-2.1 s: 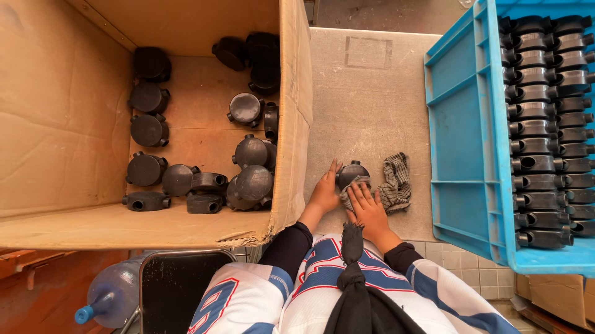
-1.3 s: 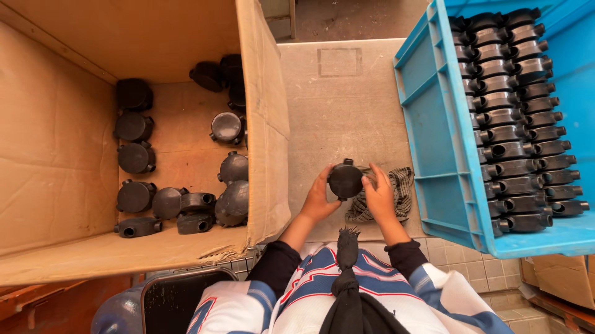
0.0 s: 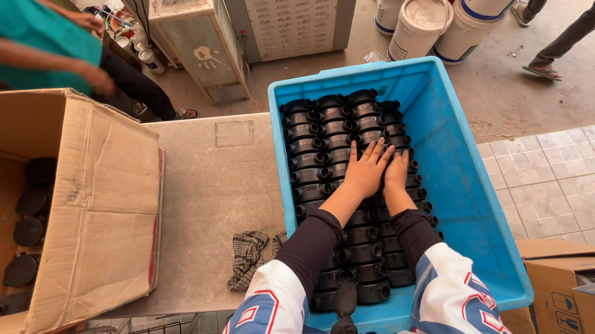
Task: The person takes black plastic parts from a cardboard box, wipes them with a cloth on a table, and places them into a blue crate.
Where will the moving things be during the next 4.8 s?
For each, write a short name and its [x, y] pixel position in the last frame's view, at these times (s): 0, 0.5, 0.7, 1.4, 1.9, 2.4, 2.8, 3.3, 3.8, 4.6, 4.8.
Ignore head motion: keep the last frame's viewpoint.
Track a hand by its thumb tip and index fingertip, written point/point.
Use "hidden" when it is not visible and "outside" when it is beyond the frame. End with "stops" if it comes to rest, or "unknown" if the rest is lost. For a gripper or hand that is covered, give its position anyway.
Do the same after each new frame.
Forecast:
black round plastic junction box: [383, 154] [379, 156] [379, 154] [363, 159] stops
black round plastic junction box: [72, 165] [72, 165] [72, 165] [72, 165] [72, 165] [47, 166] [90, 163] [86, 163] outside [210, 266] [215, 264]
gray checkered cloth: [252, 259] [252, 259] [252, 259] [252, 259] [252, 259] [252, 259] [252, 259] [252, 259] [252, 259] [257, 271] [229, 278]
left hand: [378, 177]/[393, 146] [371, 175]/[385, 143] [370, 175]/[384, 143] [359, 174]/[356, 133] [120, 183]/[70, 127] [42, 189]/[16, 151] [48, 181]/[36, 165] [59, 175]/[40, 162] outside [206, 296]/[177, 259] [211, 295]/[182, 255]
right hand: [398, 153]/[407, 150] [394, 153]/[392, 153] [388, 157]/[391, 149] [378, 152]/[395, 139] [77, 190]/[52, 160] [10, 187]/[5, 162] [61, 167]/[69, 149] [44, 158]/[61, 147] outside [244, 272]/[232, 266] [204, 289]/[194, 282]

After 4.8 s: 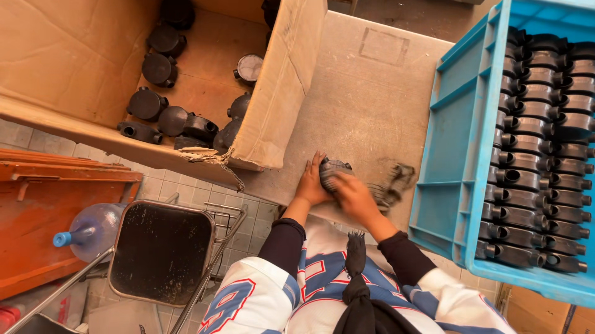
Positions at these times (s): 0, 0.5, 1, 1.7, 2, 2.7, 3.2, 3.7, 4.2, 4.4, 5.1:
black round plastic junction box: [332, 173] [332, 176] [327, 175] [331, 177] [336, 179] [334, 170] [334, 176] [335, 175] [335, 165] [344, 165] outside
gray checkered cloth: [379, 188] [369, 180] [370, 180] [368, 183] [381, 184] [379, 183] [377, 185] [376, 184] [384, 184] [372, 176] [372, 176]
left hand: [337, 198]/[320, 151] [337, 199]/[320, 152] [332, 197]/[316, 154] [332, 194]/[316, 155] [343, 197]/[327, 158] [335, 179]/[327, 148] [336, 194]/[328, 155] [333, 187]/[325, 153] [345, 183]/[324, 149] [348, 180]/[337, 144] outside
right hand: [337, 190]/[330, 180] [338, 197]/[327, 180] [323, 185]/[315, 168] [328, 195]/[316, 180] [359, 182]/[357, 163] [349, 175]/[345, 156] [339, 192]/[335, 171] [329, 195]/[326, 173] [353, 173]/[355, 161] [368, 162]/[366, 151] outside

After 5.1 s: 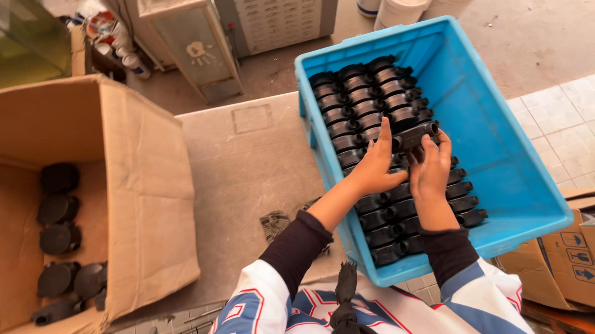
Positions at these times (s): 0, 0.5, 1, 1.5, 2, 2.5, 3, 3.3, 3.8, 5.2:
black round plastic junction box: [415, 138] [420, 129] [416, 130] [414, 127] [396, 136] stops
black round plastic junction box: [59, 238] [59, 238] [59, 238] [59, 238] [59, 238] [59, 238] [59, 238] [70, 238] [40, 176] [256, 233]
left hand: [405, 173]/[390, 122] [418, 148]/[416, 111] [415, 157]/[419, 116] [414, 154]/[410, 116] [397, 135]/[382, 83] [85, 186]/[21, 146] [43, 254]/outside [66, 251]/[26, 234] [43, 188]/outside [258, 251]/[228, 220]
right hand: [427, 136]/[436, 129] [433, 126]/[435, 126] [422, 132]/[437, 118] [413, 143]/[419, 116] [407, 128]/[410, 100] [82, 187]/[47, 176] [56, 241]/[25, 227] [78, 250]/[57, 225] [44, 192]/outside [243, 254]/[236, 234]

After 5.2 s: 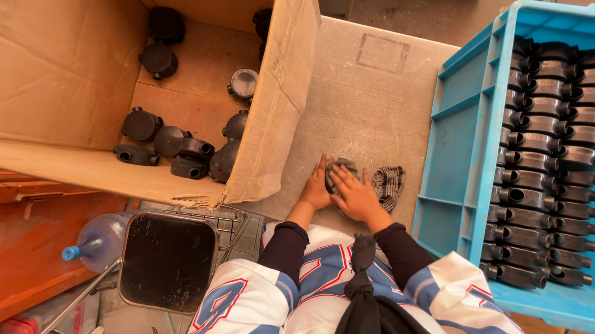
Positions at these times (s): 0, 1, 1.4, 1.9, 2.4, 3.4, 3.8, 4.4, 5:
black round plastic junction box: [337, 177] [337, 179] [342, 180] [351, 178] [345, 178] [345, 179] [347, 179] [346, 177] [344, 173]
gray checkered cloth: [377, 186] [371, 194] [375, 193] [374, 196] [375, 193] [376, 193] [376, 196] [376, 200] [381, 195]
left hand: [341, 197]/[324, 153] [331, 195]/[322, 160] [334, 200]/[329, 159] [343, 168]/[335, 187] [335, 195]/[335, 150] [339, 195]/[332, 150] [334, 187]/[332, 152] [338, 188]/[333, 152] [339, 193]/[332, 154]
right hand: [330, 194]/[329, 171] [327, 194]/[322, 168] [336, 196]/[326, 175] [351, 197]/[344, 176] [340, 192]/[333, 170] [346, 196]/[341, 177] [340, 207]/[332, 189] [336, 196]/[339, 177] [356, 173]/[371, 166]

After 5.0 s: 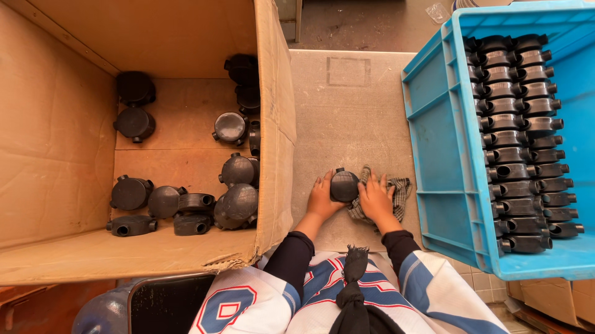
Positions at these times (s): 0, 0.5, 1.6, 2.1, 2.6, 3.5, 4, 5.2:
black round plastic junction box: [344, 186] [333, 171] [538, 149] [536, 148] [543, 140] hidden hidden hidden
black round plastic junction box: [135, 123] [135, 123] [135, 123] [135, 123] [135, 123] [135, 123] [136, 123] [352, 19]
left hand: [347, 206]/[330, 170] [345, 193]/[318, 159] [550, 169]/[557, 132] [525, 162]/[548, 123] [541, 171]/[544, 122] [191, 95]/[111, 27] [158, 147]/[118, 113] [365, 57]/outside
right hand: [357, 183]/[367, 173] [342, 173]/[345, 155] [549, 141]/[538, 140] [548, 138]/[537, 132] [564, 130]/[559, 122] [193, 109]/[163, 57] [178, 141]/[158, 117] [367, 53]/[376, 9]

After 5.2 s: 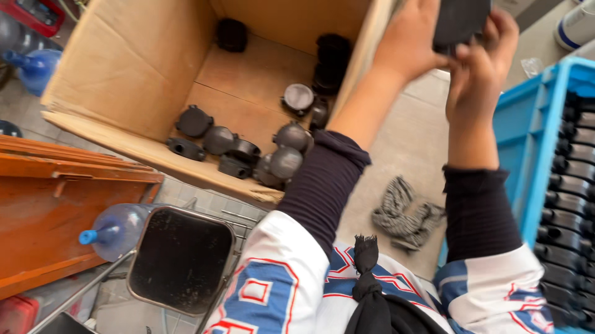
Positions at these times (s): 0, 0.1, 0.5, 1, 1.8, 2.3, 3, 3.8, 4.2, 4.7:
black round plastic junction box: [460, 20] [469, 84] [377, 189] [375, 196] [374, 195] [379, 206] [374, 206] [379, 203] [411, 198] outside
gray checkered cloth: [404, 216] [404, 216] [420, 217] [395, 193] [409, 202] [411, 211] [410, 219] [407, 222] [440, 227] [440, 227]
left hand: [455, 63]/outside [466, 115]/[459, 48] [373, 212]/[369, 173] [374, 217]/[368, 173] [378, 217]/[366, 172] [387, 183]/[382, 176] [374, 230]/[370, 180] [371, 224]/[371, 176] [403, 221]/[412, 170] outside
right hand: [463, 55]/[491, 14] [473, 111]/[495, 93] [384, 223]/[386, 199] [375, 195]/[375, 176] [384, 205]/[372, 181] [391, 216]/[385, 192] [377, 217]/[368, 194] [382, 230]/[369, 211] [426, 191]/[424, 175] outside

